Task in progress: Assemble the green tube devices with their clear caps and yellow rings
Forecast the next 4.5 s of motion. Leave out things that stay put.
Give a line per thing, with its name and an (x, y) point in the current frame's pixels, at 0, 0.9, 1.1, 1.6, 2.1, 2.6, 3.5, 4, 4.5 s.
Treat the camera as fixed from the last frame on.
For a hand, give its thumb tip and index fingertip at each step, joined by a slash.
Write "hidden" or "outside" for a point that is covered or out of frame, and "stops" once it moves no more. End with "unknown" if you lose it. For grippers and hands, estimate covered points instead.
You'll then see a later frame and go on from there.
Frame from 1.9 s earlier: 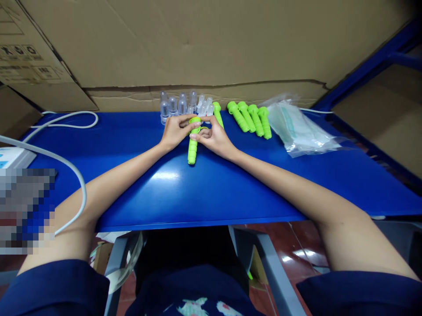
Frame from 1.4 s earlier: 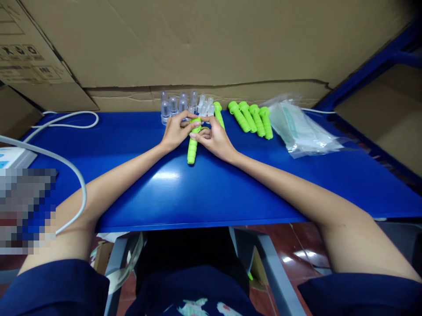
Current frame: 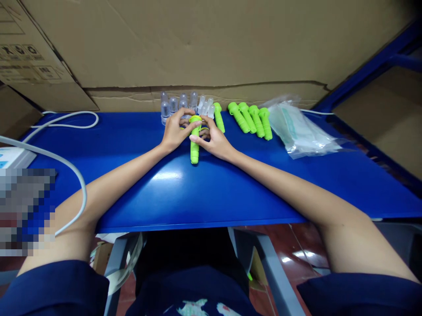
green plastic tube: (195, 140) (203, 136) (203, 137) (202, 139) (203, 138) (204, 136) (203, 137) (210, 134) (210, 140)
thin yellow ring: (195, 119) (202, 115) (201, 115) (200, 117) (200, 117) (202, 114) (202, 114) (200, 118) (196, 127)
left hand: (202, 123)/(196, 114) (202, 125)/(203, 114) (201, 125)/(202, 117) (199, 124)/(201, 119) (199, 124)/(202, 123) (200, 121)/(197, 118) (199, 119)/(195, 121) (192, 123)/(194, 120) (189, 133)/(190, 130)
right hand: (188, 139)/(193, 115) (194, 134)/(199, 115) (194, 135)/(200, 120) (192, 137)/(198, 113) (193, 136)/(199, 120) (194, 134)/(203, 114) (195, 134)/(205, 116) (202, 125)/(203, 119) (201, 135)/(201, 125)

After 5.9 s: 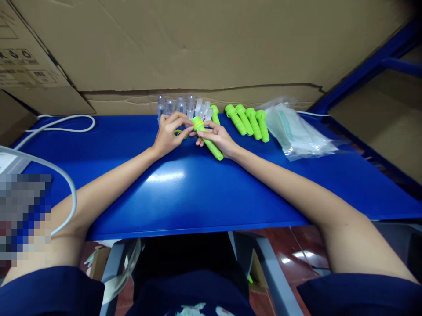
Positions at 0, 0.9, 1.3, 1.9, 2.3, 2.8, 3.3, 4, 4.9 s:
right hand: (196, 133)/(198, 128) (191, 139)/(200, 131) (191, 136)/(197, 131) (191, 134)/(200, 129) (191, 137)/(200, 130) stops

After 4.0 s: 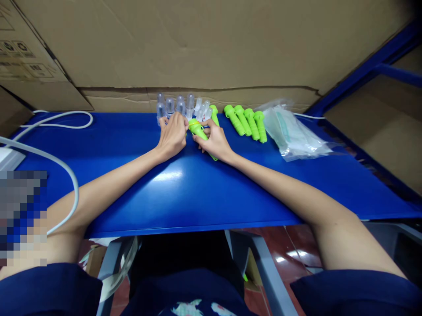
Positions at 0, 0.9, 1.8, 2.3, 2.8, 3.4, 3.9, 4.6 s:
left hand: (192, 126)/(189, 124) (191, 130)/(194, 125) (191, 127)/(190, 127) (190, 128)/(189, 131) (191, 130)/(190, 132) (192, 127)/(194, 126) (192, 130)/(191, 132) (189, 135)/(188, 134)
right hand: (189, 136)/(198, 128) (191, 136)/(202, 127) (195, 129)/(196, 131) (193, 132)/(195, 135) (192, 133)/(195, 135) (190, 133)/(194, 134) (187, 136)/(195, 135) (187, 136)/(192, 138)

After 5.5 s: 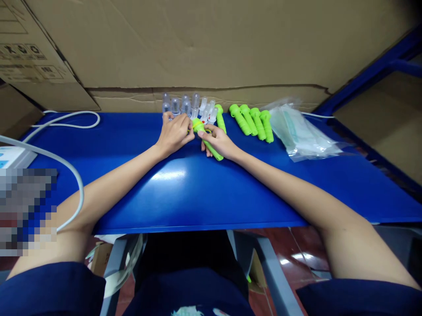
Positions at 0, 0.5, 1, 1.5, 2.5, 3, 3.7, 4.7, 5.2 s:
green plastic tube: (208, 140) (207, 141) (206, 137) (204, 138) (204, 140) (225, 117) (236, 111) (228, 120) (228, 120)
thin yellow ring: (196, 124) (197, 123) (199, 117) (198, 117) (198, 120) (218, 94) (238, 93) hidden hidden
left hand: (192, 128)/(191, 127) (195, 130)/(194, 128) (194, 127)/(194, 123) (198, 125)/(193, 120) (197, 126)/(194, 125) (196, 126)/(197, 123) (192, 129)/(199, 127) (203, 142)/(212, 135) (199, 140)/(206, 134)
right hand: (194, 130)/(197, 132) (194, 130)/(199, 132) (204, 119)/(197, 132) (202, 120)/(195, 134) (201, 126)/(200, 139) (226, 101)/(222, 120) (228, 115)/(244, 94) (230, 117)/(227, 117) (235, 120)/(239, 114)

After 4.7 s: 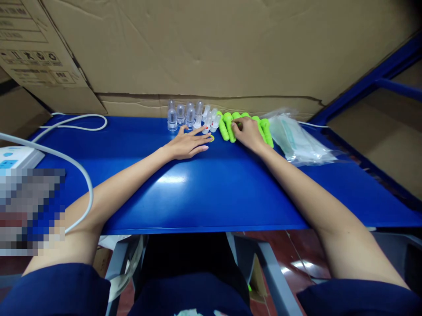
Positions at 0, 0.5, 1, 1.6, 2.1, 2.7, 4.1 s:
green plastic tube: (238, 119) (240, 125) (243, 112) (204, 135) (205, 134) (211, 147) (212, 148)
thin yellow ring: (210, 138) (204, 141) (198, 132) (189, 119) (193, 120) (202, 127) (204, 127)
left hand: (207, 147)/(215, 141) (203, 145)/(209, 139) (201, 132)/(203, 129) (188, 117)/(188, 112) (197, 124)/(194, 118) (203, 133)/(199, 118) (202, 126)/(196, 119)
right hand: (233, 124)/(229, 124) (237, 127)/(241, 122) (239, 116)/(247, 105) (204, 144)/(203, 130) (204, 143)/(204, 131) (203, 141)/(203, 121) (202, 140)/(205, 127)

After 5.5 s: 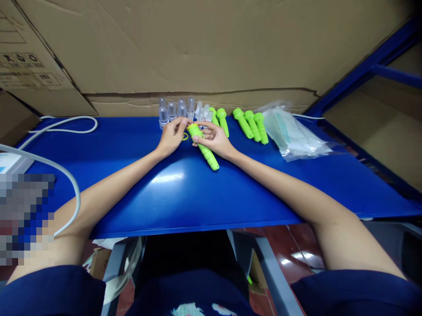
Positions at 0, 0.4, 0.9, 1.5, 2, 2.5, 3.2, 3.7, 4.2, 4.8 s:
green plastic tube: (204, 147) (205, 145) (205, 146) (206, 147) (206, 147) (200, 146) (192, 142) stops
left hand: (189, 120)/(192, 124) (198, 129)/(198, 125) (198, 129)/(195, 125) (198, 128)/(194, 127) stops
right hand: (192, 141)/(191, 125) (196, 135)/(198, 123) (194, 136)/(198, 125) (195, 139)/(198, 125) (195, 138)/(198, 127) (190, 131)/(193, 119) (192, 129)/(190, 115) (192, 131)/(190, 118) (193, 131)/(190, 120) (194, 129)/(194, 121)

